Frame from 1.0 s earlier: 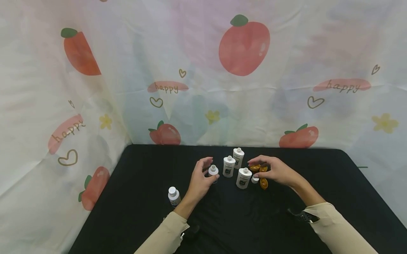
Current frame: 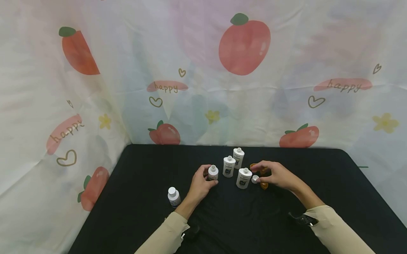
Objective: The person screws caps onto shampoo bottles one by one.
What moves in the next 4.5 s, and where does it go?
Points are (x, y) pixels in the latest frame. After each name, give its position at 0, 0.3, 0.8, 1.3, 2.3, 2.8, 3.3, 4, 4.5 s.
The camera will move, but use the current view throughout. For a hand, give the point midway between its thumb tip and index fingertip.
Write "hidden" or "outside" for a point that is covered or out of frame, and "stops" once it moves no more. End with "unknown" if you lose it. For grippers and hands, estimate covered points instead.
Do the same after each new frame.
small round white bottle: (213, 174) (213, 174) (213, 174) (211, 169) (213, 156) (212, 152) (214, 149) (219, 149) (221, 150)
white screw cap: (255, 179) (255, 179) (254, 179) (256, 174) (251, 154) (241, 145) (236, 137) (231, 132) (226, 133)
left hand: (222, 174) (222, 175) (222, 176) (221, 171) (223, 160) (222, 156) (224, 153) (228, 153) (230, 154)
right hand: (261, 175) (261, 176) (261, 178) (262, 174) (256, 154) (248, 146) (244, 137) (238, 134) (235, 134)

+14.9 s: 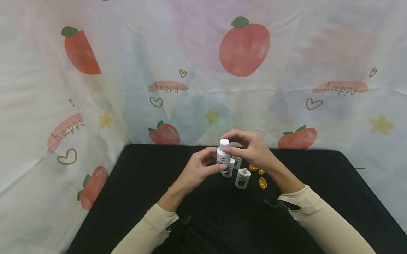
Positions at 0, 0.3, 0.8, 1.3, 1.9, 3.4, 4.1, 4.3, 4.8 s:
small round white bottle: (223, 157) (223, 157) (222, 153) (222, 157) (222, 158) (213, 166) (208, 171) (207, 173) (201, 176)
white screw cap: (224, 143) (225, 144) (222, 140) (223, 143) (223, 144) (213, 154) (208, 161) (207, 162) (201, 167)
left hand: (232, 160) (232, 160) (232, 157) (232, 159) (232, 159) (222, 166) (217, 171) (216, 173) (210, 176)
right hand: (230, 146) (229, 146) (228, 143) (229, 144) (230, 145) (220, 156) (215, 163) (213, 164) (208, 168)

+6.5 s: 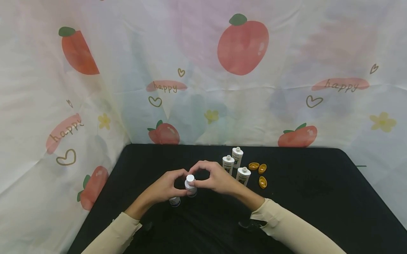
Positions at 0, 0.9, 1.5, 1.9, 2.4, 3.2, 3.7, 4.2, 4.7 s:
small round white bottle: (191, 188) (189, 193) (191, 196) stops
white screw cap: (190, 179) (189, 186) (189, 188) stops
left hand: (199, 187) (198, 193) (198, 194) (198, 195) (200, 192) (207, 174) (217, 166) (228, 165) (235, 167)
right hand: (198, 179) (196, 185) (196, 188) (196, 190) (201, 187) (222, 173) (234, 163) (246, 157) (257, 157)

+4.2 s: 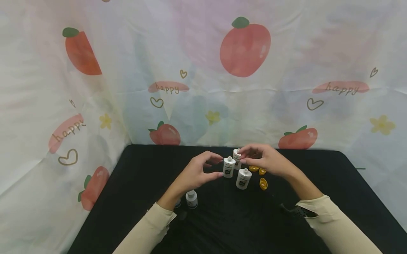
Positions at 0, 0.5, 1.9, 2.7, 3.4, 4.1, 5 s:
left hand: (230, 166) (237, 168) (249, 174) (249, 179) stops
right hand: (247, 158) (258, 158) (268, 166) stops

